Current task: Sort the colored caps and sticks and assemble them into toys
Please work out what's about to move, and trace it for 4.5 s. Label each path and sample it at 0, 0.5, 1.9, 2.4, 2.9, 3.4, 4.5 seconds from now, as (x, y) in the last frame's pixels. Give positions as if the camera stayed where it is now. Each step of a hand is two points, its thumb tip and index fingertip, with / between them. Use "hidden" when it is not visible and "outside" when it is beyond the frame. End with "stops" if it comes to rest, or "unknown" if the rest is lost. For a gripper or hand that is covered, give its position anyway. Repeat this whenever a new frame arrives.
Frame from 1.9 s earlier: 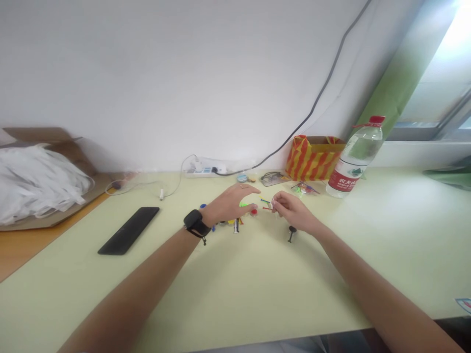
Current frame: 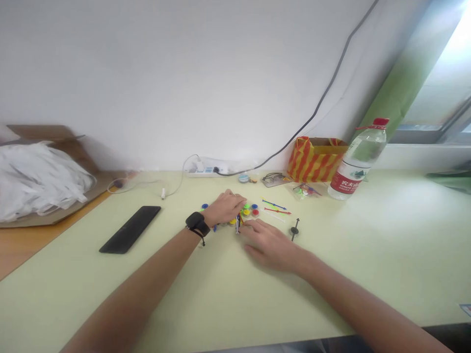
black cap: (294, 230) (294, 230) hidden (296, 230) (272, 210) hidden hidden
black stick: (295, 229) (295, 229) hidden (296, 232) (273, 210) hidden (261, 222)
bunch of colored sticks: (276, 208) (276, 208) (276, 208) (276, 208) (276, 208) (276, 208) (264, 217)
left hand: (247, 203)/(246, 208) (246, 202)/(241, 210) (246, 206)/(247, 202) (251, 226)/(252, 212) (266, 219)/(268, 203) (266, 223)/(265, 224) (260, 223)/(257, 218)
right hand: (249, 247)/(240, 238) (238, 247)/(235, 230) (269, 227)/(261, 228) (302, 236)/(297, 233) (277, 213)/(275, 211) (274, 209)/(264, 203) (267, 216)/(261, 215)

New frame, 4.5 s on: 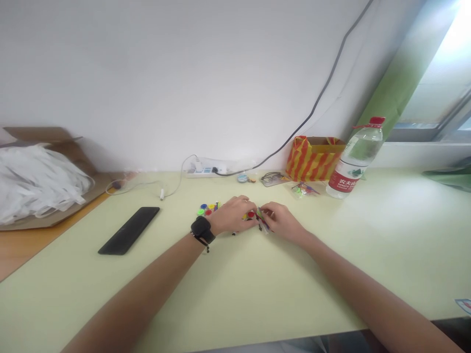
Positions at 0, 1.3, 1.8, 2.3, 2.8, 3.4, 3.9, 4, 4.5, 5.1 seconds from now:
clear plastic bag: (303, 189) (303, 189) (303, 189) (303, 189) (299, 191) (293, 205) (295, 202) (297, 197) (306, 193) (326, 182)
black stick: hidden hidden hidden hidden hidden (291, 199) (294, 193) (294, 192) (300, 191) (284, 208)
blue cap: hidden hidden hidden hidden hidden hidden hidden hidden (308, 191) (283, 215)
red cap: hidden hidden hidden hidden hidden hidden hidden hidden (313, 196) (294, 226)
right hand: (265, 215)/(260, 215) (266, 219)/(262, 214) (266, 220)/(261, 218) (272, 211)/(269, 209) (298, 197)/(297, 195) (305, 197)/(299, 192) (306, 195)/(307, 200) (307, 190)/(306, 194) (310, 180)/(311, 175) (347, 175)/(347, 171)

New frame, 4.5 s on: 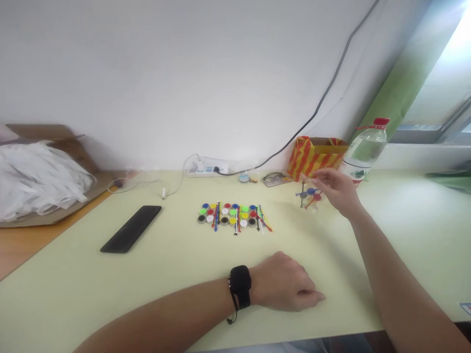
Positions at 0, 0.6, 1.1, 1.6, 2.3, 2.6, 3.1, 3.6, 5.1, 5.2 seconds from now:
clear plastic bag: (310, 193) (329, 183) (282, 161) hidden hidden hidden hidden hidden hidden hidden
black cap: hidden (286, 209) (286, 209) (288, 202) (291, 191) (280, 188) hidden hidden hidden hidden
black stick: (302, 191) (286, 208) (286, 208) (290, 202) (297, 190) (288, 185) (291, 193) (294, 204) stops
blue cap: (311, 191) (286, 216) (286, 216) (286, 216) (286, 216) (286, 216) (286, 216) (286, 216) hidden hidden
red cap: (316, 197) (298, 228) stops
left hand: (322, 302)/(298, 300) (320, 302)/(296, 299) (319, 302)/(296, 299) (320, 302)/(296, 299) (288, 200)/(282, 199) (287, 193)/(289, 190) (280, 207)/(277, 206) (270, 212)/(272, 207) (283, 212)/(284, 212) (282, 216)/(282, 215)
right hand: (314, 180)/(315, 175) (351, 176)/(351, 172) (300, 159)/(299, 157) (274, 202)/(269, 194) (291, 190)/(292, 193) (280, 190)/(283, 191) (284, 203)/(275, 201) (304, 215)/(309, 215) (295, 200)/(285, 197) (296, 205)/(289, 204)

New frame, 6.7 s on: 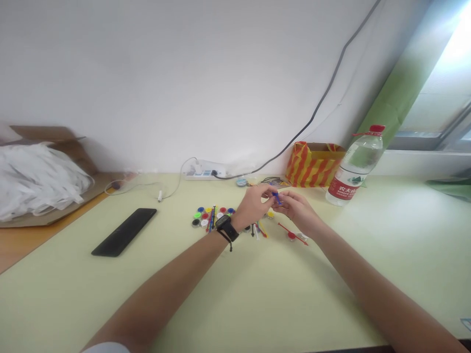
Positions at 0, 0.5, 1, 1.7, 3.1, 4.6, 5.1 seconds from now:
blue cap: (275, 195) (277, 192) (273, 205) (268, 222) hidden (265, 219) (265, 219)
blue stick: (278, 199) (278, 196) (283, 196) (281, 213) hidden hidden hidden
red cap: (292, 235) (292, 235) (292, 235) (292, 235) (280, 202) (272, 219) (272, 219)
red stick: (293, 233) (293, 233) (293, 233) (293, 233) (280, 207) (283, 215) hidden
white cap: (305, 234) (305, 234) (305, 234) (305, 234) (305, 234) hidden (279, 206)
white stick: (301, 232) (301, 232) (301, 232) (301, 232) (301, 232) hidden (278, 207)
left hand: (274, 198)/(280, 194) (276, 198)/(282, 193) (277, 209)/(283, 207) (270, 227)/(270, 225) (281, 210)/(284, 209) (270, 226)/(269, 216) (277, 214)/(276, 205)
right hand: (278, 194)/(278, 200) (277, 196)/(274, 204) (282, 207)/(279, 201) (286, 212)/(290, 215) (280, 207)/(278, 205) (282, 220)/(285, 222) (281, 208)/(282, 208)

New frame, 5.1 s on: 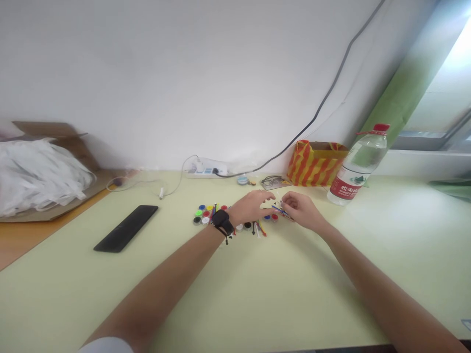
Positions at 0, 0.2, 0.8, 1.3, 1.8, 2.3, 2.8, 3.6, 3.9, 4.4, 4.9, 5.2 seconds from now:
black stick: (281, 208) (281, 208) (281, 208) (281, 208) hidden hidden hidden hidden (282, 216) (282, 217) (284, 217) (280, 219)
yellow stick: hidden hidden hidden (293, 217) (293, 217) (293, 217) hidden hidden hidden (289, 226) (286, 225) (285, 224)
blue stick: hidden hidden hidden (286, 212) hidden hidden hidden hidden hidden (284, 220) (285, 220) (281, 222)
white cap: (280, 205) (281, 199) (272, 226) (269, 225) stops
white stick: (280, 206) (285, 197) (282, 207) (279, 216) (279, 216) (279, 216) (279, 216) (279, 216) (279, 216) (279, 216) (279, 216) hidden
green cap: hidden hidden hidden hidden (291, 201) (282, 201) (282, 225) (276, 225) stops
green stick: hidden hidden hidden hidden (292, 203) (287, 195) (286, 204) hidden hidden hidden hidden (286, 227)
left hand: (278, 213)/(277, 203) (282, 207)/(289, 201) (277, 238)/(277, 236) (274, 228)/(274, 214) (285, 211)/(289, 200) (284, 208)/(292, 204) (283, 229)/(285, 227) (281, 226)/(280, 219) (279, 222)/(277, 214) (270, 216)/(275, 213) (270, 212)/(276, 206) (268, 201)/(274, 194)
right hand: (282, 207)/(283, 206) (282, 204)/(283, 204) (282, 212)/(277, 206) (316, 228)/(326, 226) (291, 208)/(298, 213) (285, 203)/(284, 201) (285, 208)/(282, 202) (285, 218)/(279, 214) (284, 219)/(280, 211) (289, 221)/(282, 214) (292, 219)/(285, 213) (286, 219)/(279, 215)

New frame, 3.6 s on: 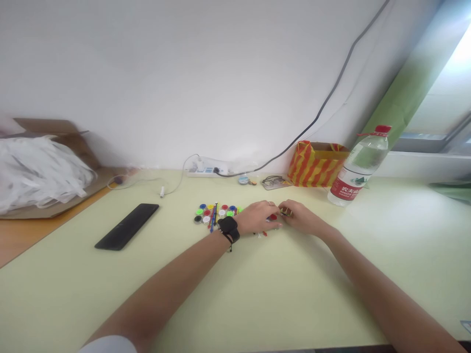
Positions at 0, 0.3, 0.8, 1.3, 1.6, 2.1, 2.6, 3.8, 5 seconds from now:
left hand: (282, 226)/(281, 219) (280, 222)/(278, 214) (270, 216)/(276, 213) (271, 212)/(276, 206) (269, 200)/(275, 194) (207, 176)/(208, 176) (212, 212)/(215, 196) (251, 248)/(256, 217) (252, 226)/(256, 212)
right hand: (285, 218)/(279, 214) (285, 219)/(280, 211) (290, 221)/(282, 214) (292, 219)/(285, 213) (286, 219)/(280, 215) (286, 205)/(286, 211) (286, 204)/(283, 207) (266, 223)/(260, 209) (266, 224)/(260, 209)

